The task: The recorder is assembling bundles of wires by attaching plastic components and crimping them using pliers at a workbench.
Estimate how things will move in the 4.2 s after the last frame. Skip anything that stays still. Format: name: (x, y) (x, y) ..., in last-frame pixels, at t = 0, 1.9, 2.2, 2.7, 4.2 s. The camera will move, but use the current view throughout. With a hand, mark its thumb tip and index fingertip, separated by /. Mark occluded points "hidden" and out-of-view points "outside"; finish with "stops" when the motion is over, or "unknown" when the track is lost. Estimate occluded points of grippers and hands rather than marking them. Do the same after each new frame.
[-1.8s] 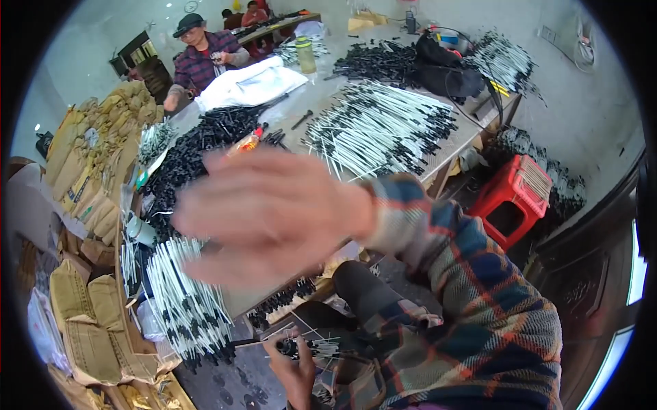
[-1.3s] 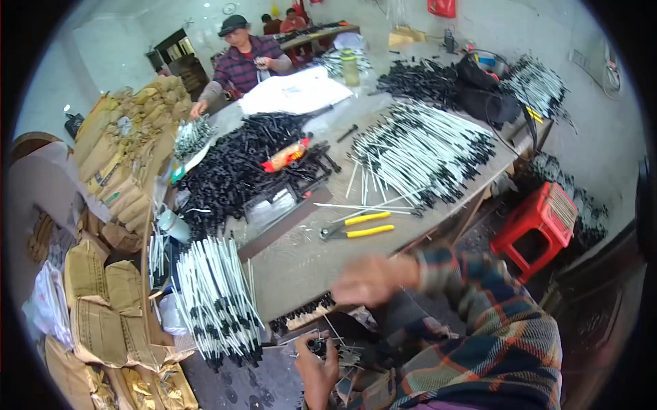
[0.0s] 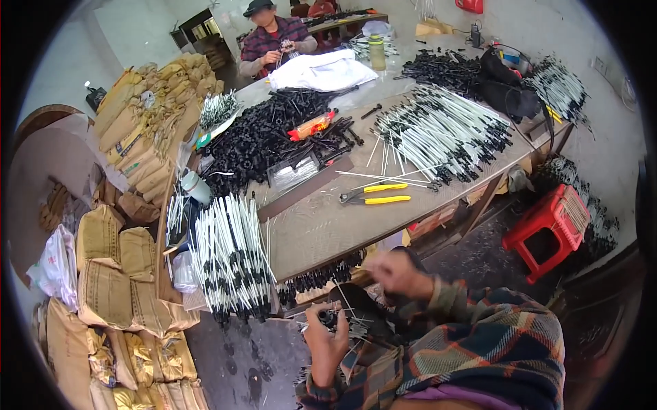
yellow-handled pliers: (372, 195) (350, 271) (345, 282) (357, 293) (385, 332)
bundle of white ribs with black fittings: (339, 321) (324, 320) (324, 326) (329, 328) (344, 346)
left hand: (339, 313)/(328, 308) (333, 317)/(316, 307) (335, 323)/(316, 314) (336, 327)/(318, 317) (363, 362)/(349, 324)
right hand: (375, 265)/(370, 259) (362, 257)/(345, 252) (345, 271)/(330, 268) (373, 283)/(357, 280) (399, 335)/(406, 341)

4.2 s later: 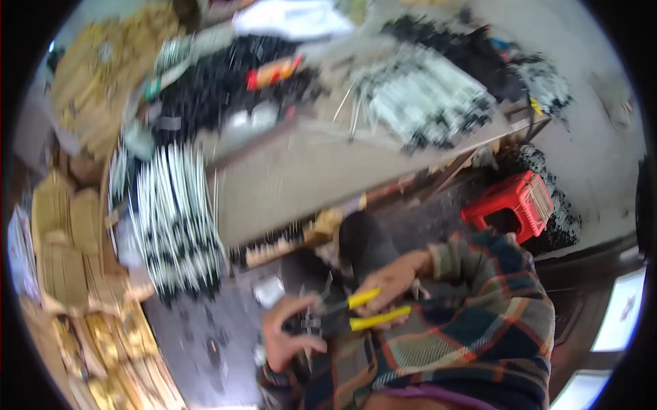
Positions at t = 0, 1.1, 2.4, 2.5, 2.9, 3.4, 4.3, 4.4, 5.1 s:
yellow-handled pliers: (354, 311) (349, 292) (326, 254) (312, 260) (322, 260) (338, 264) (347, 296) (340, 300) (350, 294)
bundle of white ribs with black fittings: (308, 325) (295, 307) (298, 302) (302, 301) (318, 300) (290, 315) (298, 322) (288, 325) (295, 316)
left hand: (330, 342)/(312, 299) (325, 325)/(310, 287) (303, 320)/(269, 263) (278, 345)/(255, 266) (342, 320)/(262, 275) (306, 302)/(295, 295) (331, 331)/(309, 298) (328, 333)/(305, 300) (327, 325)/(306, 292)
right hand: (370, 314)/(376, 319) (369, 275)/(354, 292) (327, 281)/(319, 268) (312, 286)/(304, 274) (319, 291)/(314, 283) (339, 252)/(324, 243) (364, 294)/(357, 296) (366, 304)/(335, 289) (370, 287)/(350, 283)

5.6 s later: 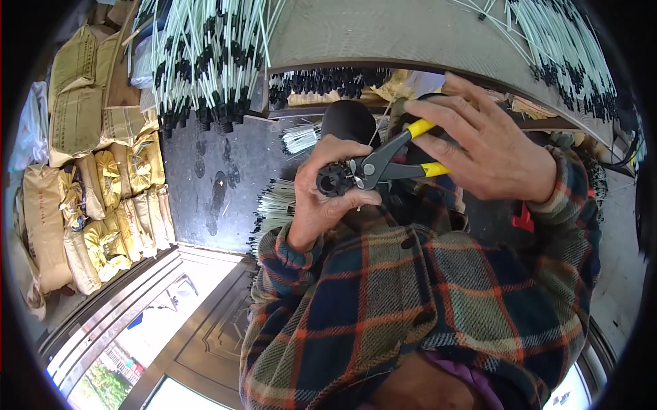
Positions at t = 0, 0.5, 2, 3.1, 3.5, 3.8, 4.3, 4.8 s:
yellow-handled pliers: (415, 151) (415, 139) (432, 146) (445, 32) (439, 30) stops
bundle of white ribs with black fittings: (338, 179) (339, 164) (341, 164) (269, 194) (334, 213) (353, 242) (361, 230) (349, 233)
left hand: (383, 200)/(363, 150) (383, 178)/(360, 139) (356, 178)/(348, 132) (185, 223)/(199, 164) (229, 201)/(248, 178) (288, 197)/(301, 171) (299, 187)/(321, 178) (326, 202)/(346, 189)
right hand: (447, 164)/(428, 136) (442, 146)/(440, 127) (448, 169)/(445, 150) (452, 57)/(459, 33) (378, 202)/(345, 159) (363, 244)/(346, 239) (408, 258)/(399, 196) (354, 242)/(330, 220)

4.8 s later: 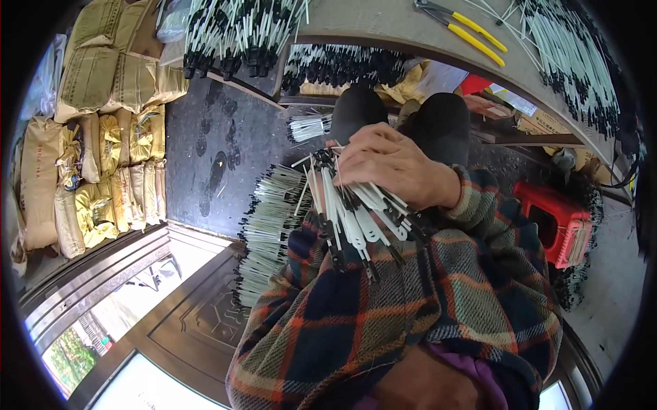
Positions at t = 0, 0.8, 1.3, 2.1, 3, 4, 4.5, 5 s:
bundle of white ribs with black fittings: (355, 203) (374, 127) (371, 124) (370, 161) (368, 160) (376, 158) (388, 159) (393, 168)
black plastic runner tube: hidden hidden hidden hidden hidden outside (387, 122) (392, 161)
left hand: (332, 175)/(354, 165) (362, 129)/(357, 110) (330, 124)/(362, 108) (361, 160)/(362, 163) (361, 181)/(353, 171) (363, 171)/(375, 151) (376, 160)/(383, 140) (386, 176)/(395, 151)
right hand: (363, 203)/(343, 175) (380, 124)/(370, 110) (382, 118)/(374, 106) (377, 160)/(384, 144) (376, 168)/(383, 142) outside (423, 96)/(407, 90) (426, 162)/(420, 105)

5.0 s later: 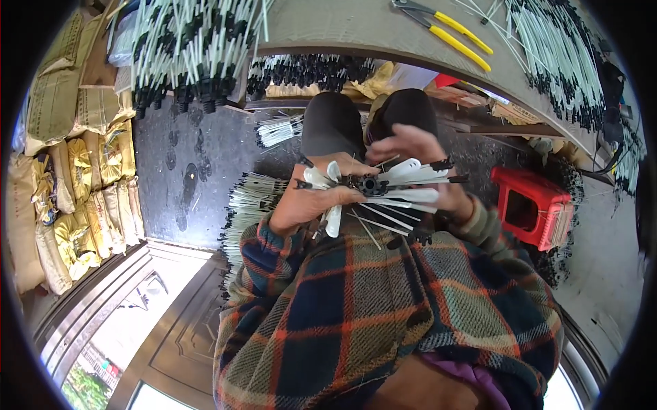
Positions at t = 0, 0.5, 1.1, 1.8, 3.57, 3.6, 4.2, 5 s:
bundle of white ribs with black fittings: (370, 193) (377, 198) (374, 194) (364, 191) (359, 224) (359, 224) (358, 182) (349, 167)
black plastic runner tube: (368, 186) (379, 191) (373, 181) (359, 180) (364, 216) (364, 216) (366, 176) (354, 173)
left hand: (362, 203)/(370, 174) (370, 204)/(373, 183) (364, 197)/(356, 178) (351, 195)/(348, 169) (345, 228)/(336, 209) (345, 228)/(335, 209) (347, 140)/(347, 142) (344, 201)/(309, 161)
right hand: (405, 187)/(395, 123) (391, 192)/(380, 171) (383, 177)/(377, 173) (369, 194)/(369, 159) (373, 232)/(373, 204) (373, 232)/(373, 204) (367, 195)/(370, 170) (348, 190)/(364, 167)

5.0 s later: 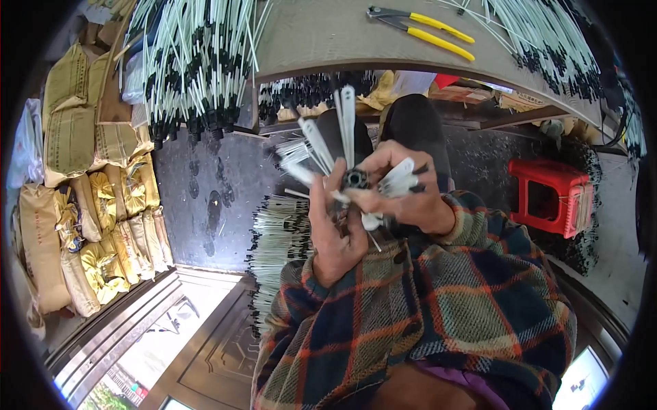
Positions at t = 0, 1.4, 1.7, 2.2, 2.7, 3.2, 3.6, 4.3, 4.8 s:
yellow-handled pliers: (419, 28) (419, 28) (419, 28) (419, 28) (424, 116) (401, 160) (399, 170) (417, 202) (427, 217)
bundle of white ribs with black fittings: (351, 174) (357, 218) (359, 217) (348, 182) (337, 185) (340, 188) (337, 193) (357, 212) (367, 218)
black plastic runner tube: (355, 179) (356, 217) (359, 216) (349, 186) (338, 189) (340, 192) (337, 197) (356, 212) (367, 219)
left hand: (353, 207)/(314, 173) (379, 229)/(368, 199) (378, 223)/(369, 199) (370, 189)/(361, 177) (370, 195)/(362, 175) (376, 203)/(358, 179) (372, 209)/(353, 182) (385, 241)/(383, 191) (388, 247)/(398, 197)
right hand: (352, 196)/(364, 172) (369, 224)/(375, 212) (367, 215)/(378, 205) (417, 66)/(426, 58) (434, 121)/(422, 104) (406, 152)/(391, 136) (405, 163)/(404, 161) (443, 229)/(425, 195) (459, 225)/(439, 209)

